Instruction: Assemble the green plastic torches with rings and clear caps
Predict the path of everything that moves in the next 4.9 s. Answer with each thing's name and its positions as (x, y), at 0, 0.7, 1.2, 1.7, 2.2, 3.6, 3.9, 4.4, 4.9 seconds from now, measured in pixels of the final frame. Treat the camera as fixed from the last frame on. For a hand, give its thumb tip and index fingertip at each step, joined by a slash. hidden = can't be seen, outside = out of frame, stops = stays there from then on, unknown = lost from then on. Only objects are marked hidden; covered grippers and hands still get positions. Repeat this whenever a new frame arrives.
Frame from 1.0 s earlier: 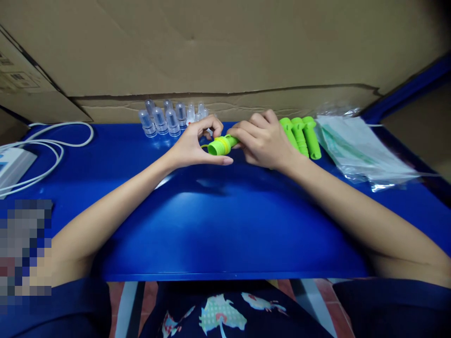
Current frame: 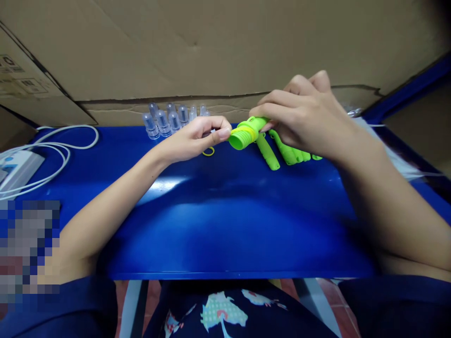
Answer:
green plastic torch body: (256, 127) (243, 131) (247, 135) (240, 143) (236, 148) (263, 122) (253, 137) (247, 145) (247, 145)
yellow ring: (247, 131) (233, 134) (233, 135) (222, 145) (222, 154) (200, 128) (212, 151) (208, 153) hidden
left hand: (241, 131)/(222, 144) (224, 125)/(213, 138) (225, 122)/(218, 136) (227, 145)/(215, 141) (221, 159)/(208, 153) (211, 121)/(197, 126) (220, 154)/(210, 150) (208, 157)/(211, 155) (208, 149)/(209, 148)
right hand: (258, 120)/(247, 119) (246, 131)/(241, 129) (250, 138)/(252, 140) (244, 143)/(243, 143) (239, 145)/(231, 144) (258, 130)/(269, 127) (245, 141)/(254, 142) (248, 127)/(256, 128) (256, 134)/(264, 125)

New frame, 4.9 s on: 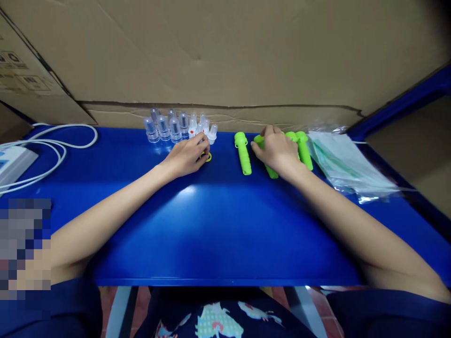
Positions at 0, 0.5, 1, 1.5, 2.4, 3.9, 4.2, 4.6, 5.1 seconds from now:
green plastic torch body: (267, 160) (271, 141) (270, 157) (278, 181) (274, 189) (276, 195) hidden (267, 208) hidden
yellow ring: hidden hidden (226, 147) (227, 154) (229, 159) (230, 154) (229, 160) (225, 167) (235, 173)
left hand: (206, 155)/(207, 154) (209, 153)/(211, 151) (226, 161)/(234, 138) (235, 170)/(226, 149) (237, 172)/(228, 153) (238, 167)/(231, 147) (239, 173)/(227, 156) (234, 181)/(221, 165) (243, 176)/(223, 174)
right hand: (252, 143)/(260, 135) (256, 142)/(267, 131) (232, 153)/(227, 136) (233, 163)/(229, 151) (235, 164)/(229, 153) (238, 160)/(234, 151) (238, 163)/(234, 154) (234, 169)/(228, 162) (241, 168)/(232, 162)

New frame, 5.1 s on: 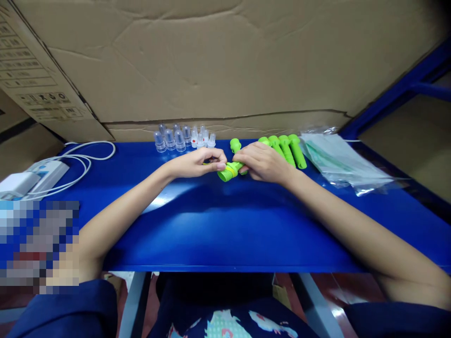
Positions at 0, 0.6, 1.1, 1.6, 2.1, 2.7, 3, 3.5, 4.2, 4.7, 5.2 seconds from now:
green plastic torch body: (235, 168) (261, 154) (244, 136) stops
green plastic torch body: (266, 145) (266, 145) (271, 155) (249, 151) (241, 159) (240, 143) (241, 141) (232, 146) (239, 143) (269, 135) (254, 137)
yellow ring: (231, 170) (213, 159) (213, 158) hidden hidden hidden hidden hidden hidden hidden hidden
yellow ring: hidden hidden hidden (249, 147) (241, 149) (229, 142) (229, 144) (229, 152) (234, 153) (216, 167) hidden
left hand: (234, 168)/(221, 171) (218, 158)/(212, 160) (207, 159)/(211, 152) (253, 154)/(253, 140) (250, 160)/(236, 147) (235, 151)/(229, 139) (233, 153)/(227, 141) (237, 161)/(223, 151) (223, 152)/(215, 159) (217, 162)/(213, 161) (198, 158)/(207, 151)
right hand: (237, 166)/(230, 163) (254, 146)/(263, 155) (265, 149)/(273, 148) (252, 156)/(258, 153) (246, 161)/(247, 153) (234, 150)/(233, 143) (233, 152)/(232, 145) (234, 160)/(230, 152) (242, 152)/(239, 146) (264, 139)/(276, 124) (267, 142)/(274, 147)

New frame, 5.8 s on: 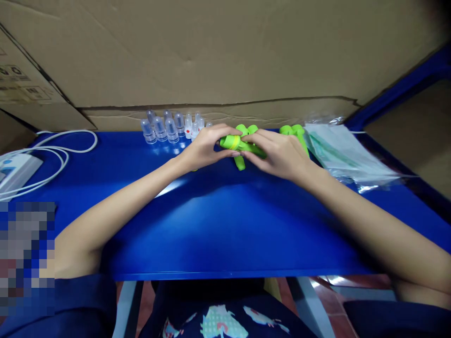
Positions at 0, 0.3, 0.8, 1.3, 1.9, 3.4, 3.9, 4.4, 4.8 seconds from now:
green plastic torch body: (242, 146) (237, 149) (235, 152) (224, 147) (223, 147) (288, 118) (278, 140) stops
green plastic torch body: (287, 132) (287, 132) (287, 132) (287, 132) (287, 132) (287, 132) (291, 144) (258, 137) (226, 140)
yellow ring: (235, 143) (229, 148) (230, 153) (220, 147) (219, 150) (219, 150) (211, 155) hidden hidden
yellow ring: hidden hidden hidden hidden hidden hidden hidden (252, 134) (223, 142)
left hand: (241, 157)/(242, 135) (233, 161)/(228, 141) (236, 166)/(226, 147) (230, 163)/(214, 143) (230, 166)/(218, 145) (221, 146)/(216, 149) (211, 153)/(211, 148) (223, 149)/(229, 130) (224, 146)/(224, 140)
right hand: (243, 151)/(240, 141) (236, 155)/(232, 146) (236, 157)/(230, 148) (232, 147)/(223, 143) (229, 145)/(219, 140) (282, 120)/(293, 123) (279, 131)/(291, 133) (256, 141)/(260, 138) (232, 143)/(221, 138)

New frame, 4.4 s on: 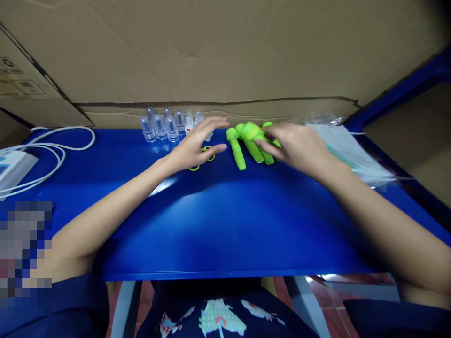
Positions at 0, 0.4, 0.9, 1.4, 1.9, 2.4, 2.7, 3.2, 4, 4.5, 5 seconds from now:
green plastic torch body: (261, 138) (230, 140) (230, 141) (224, 149) (228, 148) (227, 148) (226, 148) (226, 150) (227, 154) (230, 154) (226, 148)
yellow ring: (253, 133) (225, 142) (225, 144) (218, 152) (219, 149) (217, 147) hidden hidden (218, 152) (219, 153) (216, 148)
left hand: (224, 149)/(231, 129) (226, 146)/(226, 140) (226, 156)/(223, 142) (222, 158)/(215, 147) (219, 158)/(224, 144) (213, 155)/(219, 145) (210, 154)/(221, 145) (209, 153)/(221, 145) (224, 165)/(228, 147) (220, 162)/(228, 148) (211, 153)/(219, 133)
right hand: (258, 141)/(262, 138) (234, 143)/(223, 137) (233, 144)/(221, 141) (228, 151)/(218, 147) (228, 151)/(220, 147) (226, 151)/(220, 146) (223, 151)/(220, 147) (223, 152)/(220, 148) (229, 155)/(222, 151) (231, 153)/(222, 154) (224, 148)/(220, 147)

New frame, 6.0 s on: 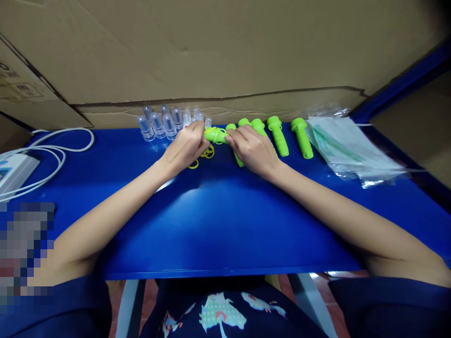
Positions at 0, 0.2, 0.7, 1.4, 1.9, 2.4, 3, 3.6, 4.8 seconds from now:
green plastic torch body: (236, 148) (236, 148) (236, 148) (236, 148) (236, 148) (236, 148) (233, 146) (238, 134) (222, 146)
green plastic torch body: (223, 137) (225, 138) (258, 116) (297, 128) (291, 132) stops
yellow ring: (206, 135) (207, 136) (203, 132) (199, 145) (200, 146) hidden hidden hidden hidden
left hand: (203, 138)/(205, 139) (205, 141)/(205, 142) (203, 134)/(203, 130) (202, 146)/(204, 144) (203, 144)/(204, 139) (209, 158)/(209, 144) (204, 153)/(203, 142) (200, 144)/(199, 145) (201, 145)/(198, 144)
right hand: (226, 139)/(222, 137) (227, 140)/(222, 137) (267, 117)/(254, 118) (285, 133)/(298, 119) (282, 133)/(291, 120) unknown

